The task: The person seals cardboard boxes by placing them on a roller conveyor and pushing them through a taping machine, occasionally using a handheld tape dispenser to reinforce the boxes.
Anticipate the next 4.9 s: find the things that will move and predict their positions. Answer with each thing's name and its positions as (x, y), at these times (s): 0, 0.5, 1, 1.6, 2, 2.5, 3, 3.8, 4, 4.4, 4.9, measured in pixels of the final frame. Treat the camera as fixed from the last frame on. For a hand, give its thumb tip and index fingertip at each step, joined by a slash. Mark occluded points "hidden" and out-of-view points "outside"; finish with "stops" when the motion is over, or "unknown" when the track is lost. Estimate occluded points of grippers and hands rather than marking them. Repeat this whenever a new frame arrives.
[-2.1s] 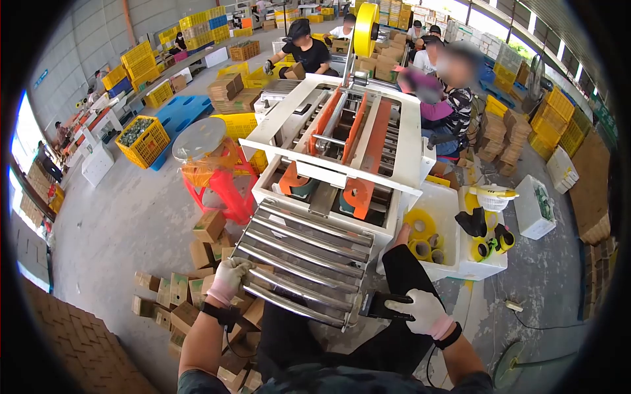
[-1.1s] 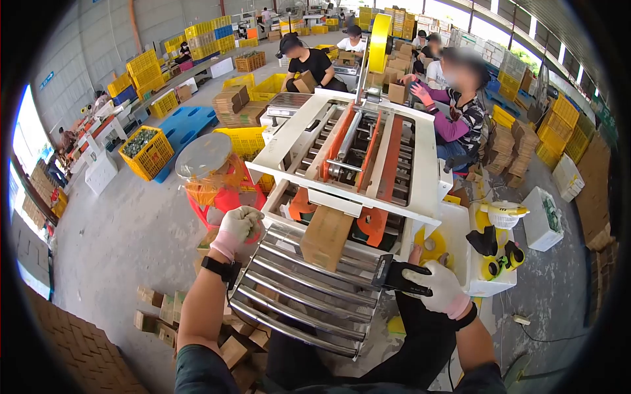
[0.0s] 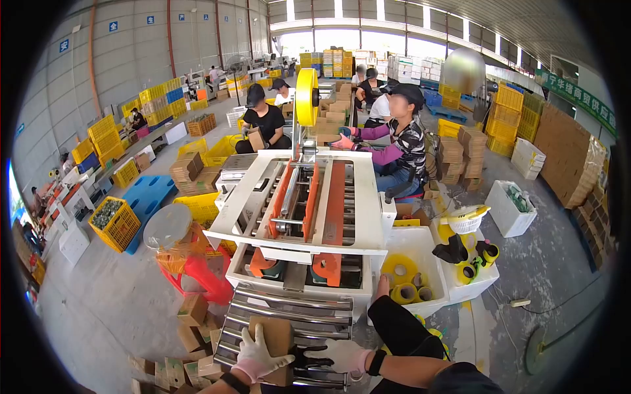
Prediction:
black handheld tape dispenser: (310, 358) (331, 378) (340, 387) (375, 380) (377, 373) (366, 369) (367, 368) (343, 365) (345, 365) (362, 342) (319, 306)
small brown cardboard box: (273, 349) (176, 386) outside stops
small brown cardboard box: hidden hidden hidden hidden hidden hidden hidden hidden hidden (287, 283) (282, 302)
left hand: (293, 362)/(254, 327) (235, 392)/(222, 376) (316, 386)/(324, 386) (252, 378)/(255, 382) (251, 363)/(257, 367) (242, 362)/(244, 364) (243, 360)/(245, 363) (231, 357)/(234, 361) (231, 357)/(234, 361) (229, 326)/(232, 330) (268, 301)/(268, 299)
right hand: (331, 362)/(304, 354) (352, 379)/(325, 375) (372, 389)/(340, 387) (405, 378)/(376, 379) (402, 373)/(376, 371) (391, 371)/(361, 370) (393, 369)/(363, 367) (365, 366)/(341, 363) (367, 366)/(342, 364) (384, 348)/(359, 342) (342, 310)/(319, 304)

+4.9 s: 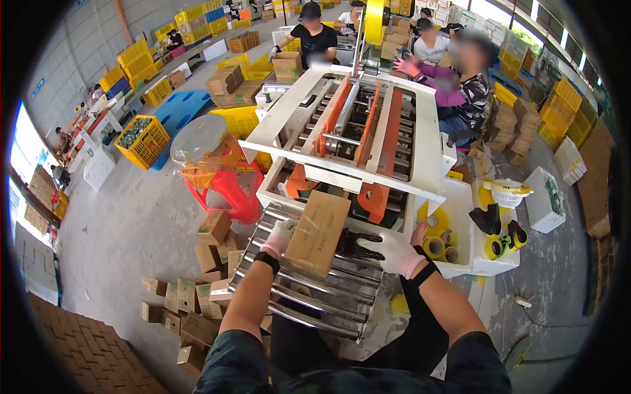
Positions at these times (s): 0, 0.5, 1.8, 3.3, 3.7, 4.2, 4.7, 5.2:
black handheld tape dispenser: (359, 245) (336, 309) (336, 338) (397, 260) (355, 258) (335, 315) (346, 326) (342, 349)
small brown cardboard box: (317, 233) (292, 298) (193, 320) hidden hidden hidden hidden hidden
small brown cardboard box: hidden hidden hidden (321, 226) (316, 240) (295, 299) (303, 294) (180, 325)
left hand: (301, 228)/(300, 226) (273, 279)/(265, 272) (224, 328)/(189, 310) (253, 207)/(261, 208) (300, 245)/(297, 239) (305, 306)/(268, 276) (319, 324)/(284, 279) (301, 326)/(320, 324)
right hand: (382, 255)/(360, 243) (365, 318)/(337, 309) (356, 345)/(329, 334) (417, 274)/(399, 261) (370, 267)/(353, 255) (359, 328)/(337, 312) (363, 333)/(344, 320) (370, 351)/(341, 348)

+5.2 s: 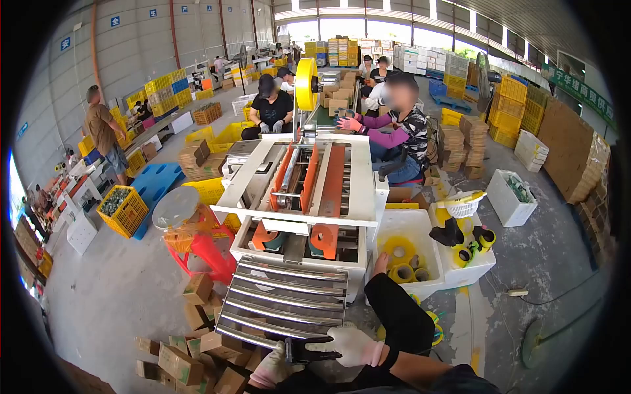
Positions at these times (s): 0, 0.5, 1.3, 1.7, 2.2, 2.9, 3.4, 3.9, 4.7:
black handheld tape dispenser: (309, 350) (318, 344) (362, 335) (360, 336) (356, 335) (358, 328) (358, 326) (358, 298) (311, 278)
small brown cardboard box: hidden hidden hidden hidden hidden hidden hidden (287, 242) (281, 275)
left hand: (276, 342)/(294, 341) (274, 340)/(279, 347) (239, 333)/(244, 335) (237, 330)/(240, 333) (232, 327)/(235, 330) (229, 321)/(232, 324) (229, 316)/(231, 319) (227, 279)/(231, 283) (272, 288)/(272, 282)
right hand: (336, 352)/(306, 347) (350, 345)/(319, 341) (387, 337)/(359, 335) (384, 338)/(357, 335) (381, 337)/(353, 334) (380, 331)/(352, 328) (381, 329)/(353, 326) (380, 303)/(356, 298) (333, 283)/(310, 279)

